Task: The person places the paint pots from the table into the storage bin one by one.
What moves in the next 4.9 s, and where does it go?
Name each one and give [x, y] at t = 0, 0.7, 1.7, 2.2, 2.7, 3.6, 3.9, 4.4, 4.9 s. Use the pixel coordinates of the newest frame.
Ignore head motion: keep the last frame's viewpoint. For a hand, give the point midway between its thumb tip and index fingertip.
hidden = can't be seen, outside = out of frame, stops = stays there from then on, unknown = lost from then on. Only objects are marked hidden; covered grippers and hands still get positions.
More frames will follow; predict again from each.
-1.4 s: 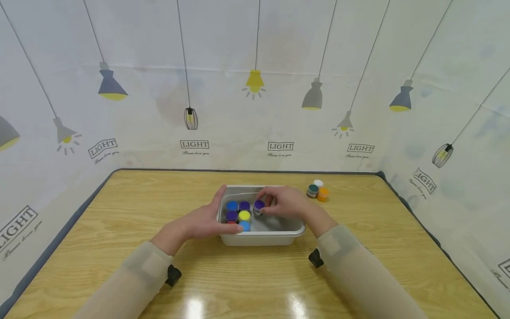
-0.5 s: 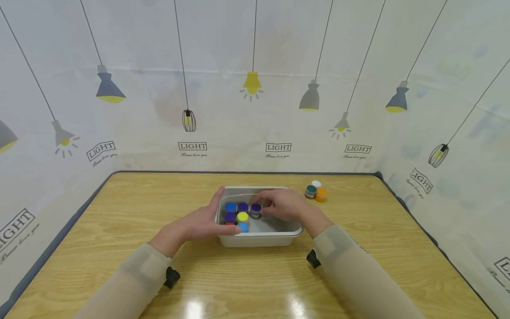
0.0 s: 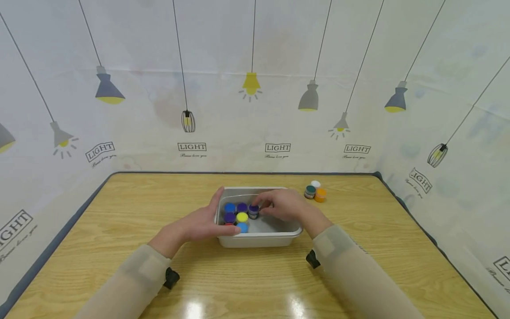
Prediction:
right hand: [257, 208] [258, 206] [270, 188] [302, 189] [319, 192] stops

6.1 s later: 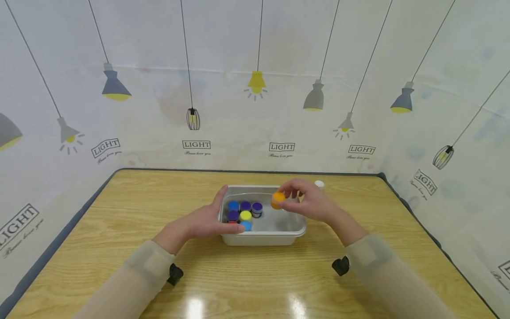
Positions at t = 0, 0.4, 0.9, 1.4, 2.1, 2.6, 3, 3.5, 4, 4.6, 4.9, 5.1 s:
orange paint pot: [278, 200] [265, 202] [260, 208] [260, 213] [259, 218] stops
right hand: [279, 198] [266, 200] [262, 205] [261, 210] [259, 215] [259, 216] [259, 215] [260, 213] [265, 197] [306, 188] [317, 189] [316, 189]

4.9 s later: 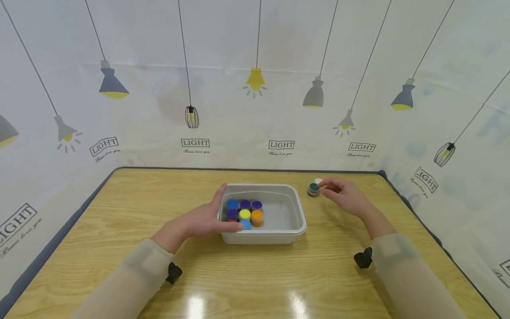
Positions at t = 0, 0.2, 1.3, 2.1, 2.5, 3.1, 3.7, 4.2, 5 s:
teal-lidded paint pot: [313, 190] [313, 190] [315, 196] [313, 197] [306, 192] [276, 204] [260, 210] [259, 219] [258, 225]
right hand: [317, 187] [316, 188] [311, 194] [311, 195] [305, 192] [277, 202] [262, 207] [260, 215] [258, 221]

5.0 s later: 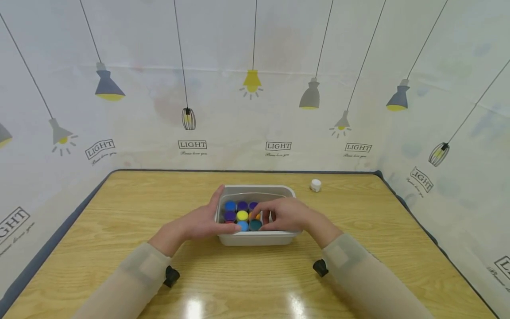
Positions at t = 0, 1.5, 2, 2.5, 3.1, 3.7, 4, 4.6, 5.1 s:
right hand: [256, 222] [256, 222] [258, 210] [282, 189] [313, 184] [316, 180] [314, 180] [313, 183] [311, 184]

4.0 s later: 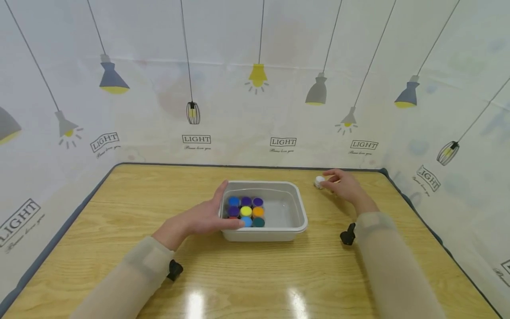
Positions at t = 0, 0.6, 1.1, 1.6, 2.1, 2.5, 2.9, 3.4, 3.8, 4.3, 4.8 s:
white paint pot: [320, 182] [320, 181] [317, 182] [314, 182] [298, 188] [281, 194] [272, 197] [272, 202] stops
right hand: [318, 178] [317, 180] [315, 181] [313, 181] [297, 187] [281, 192] [273, 195] [273, 200] stops

